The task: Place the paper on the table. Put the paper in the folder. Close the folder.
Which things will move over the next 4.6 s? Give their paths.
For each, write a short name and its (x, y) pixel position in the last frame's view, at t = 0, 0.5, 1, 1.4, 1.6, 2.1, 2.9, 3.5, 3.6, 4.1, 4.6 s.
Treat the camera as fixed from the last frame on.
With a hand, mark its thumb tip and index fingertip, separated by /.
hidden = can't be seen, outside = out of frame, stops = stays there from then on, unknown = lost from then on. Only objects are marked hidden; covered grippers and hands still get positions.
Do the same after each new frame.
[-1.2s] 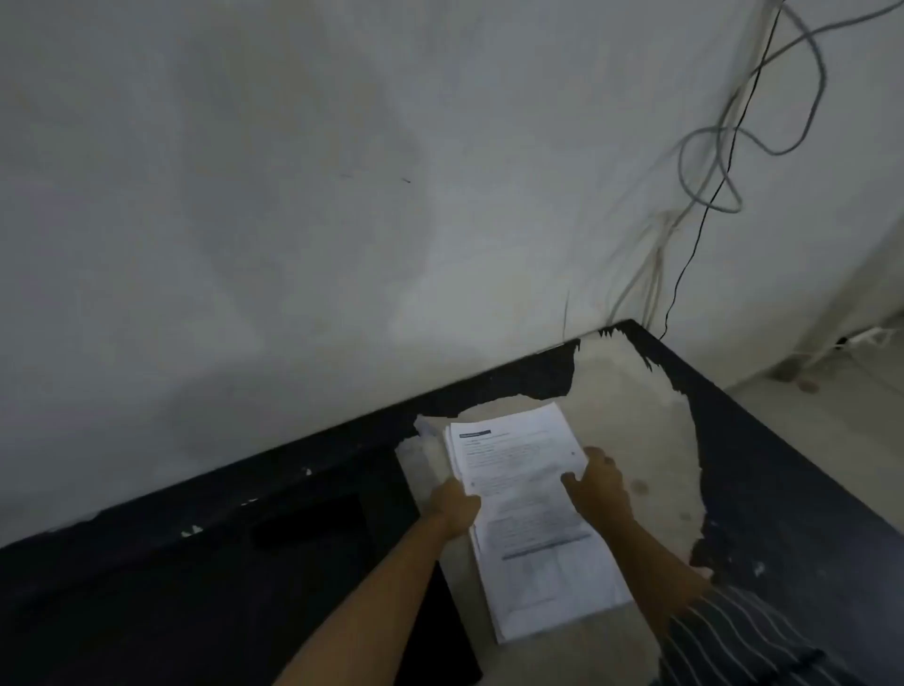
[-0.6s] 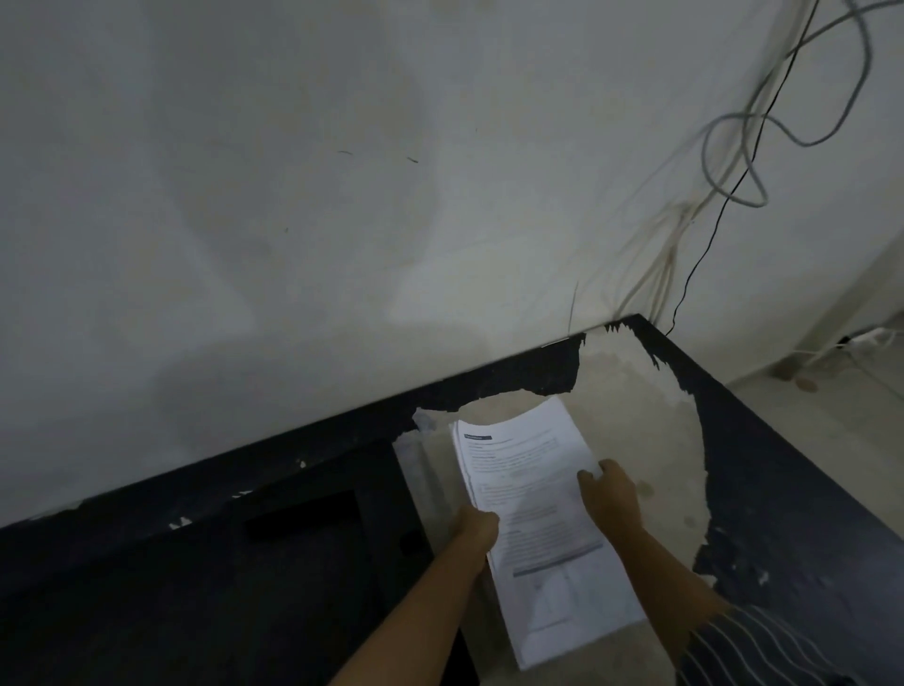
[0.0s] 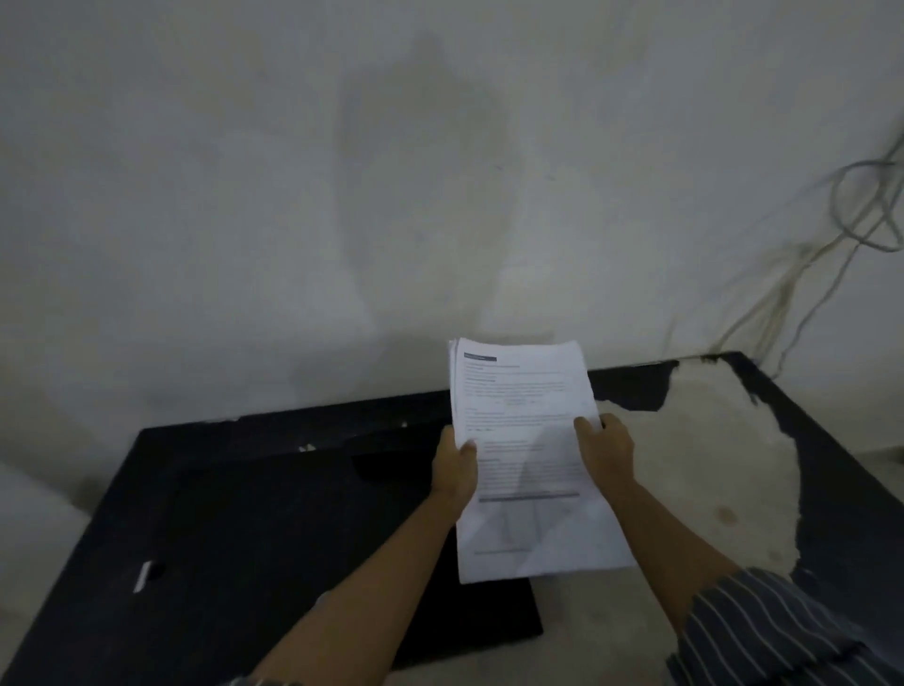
stack of printed white papers: (530, 454) (283, 529) (237, 562) (332, 546) (386, 539) (388, 527) (370, 543) (370, 543) (370, 543) hidden hidden
black folder: (311, 554) (311, 554) (311, 554) (311, 554) (311, 554) (311, 554) (350, 540) (334, 544) (377, 540) (444, 519) (436, 526)
left hand: (470, 444)/(472, 432) (239, 516)/(243, 500) (198, 551)/(202, 542) (301, 535)/(289, 500) (352, 531)/(342, 505) (310, 551)/(307, 530) (141, 630)/(107, 646) (174, 505)/(228, 505) (271, 505)/(311, 502) (435, 551)/(414, 500) (437, 551)/(413, 514)
right hand: (581, 421)/(581, 429) (439, 477)/(445, 468) (470, 509)/(478, 480) (469, 510)/(476, 481) (469, 510)/(474, 481) (384, 552)/(379, 513) (282, 676)/(278, 611) (274, 481)/(290, 450) (302, 419)/(323, 397) (471, 452)/(490, 409) (469, 499)/(505, 459)

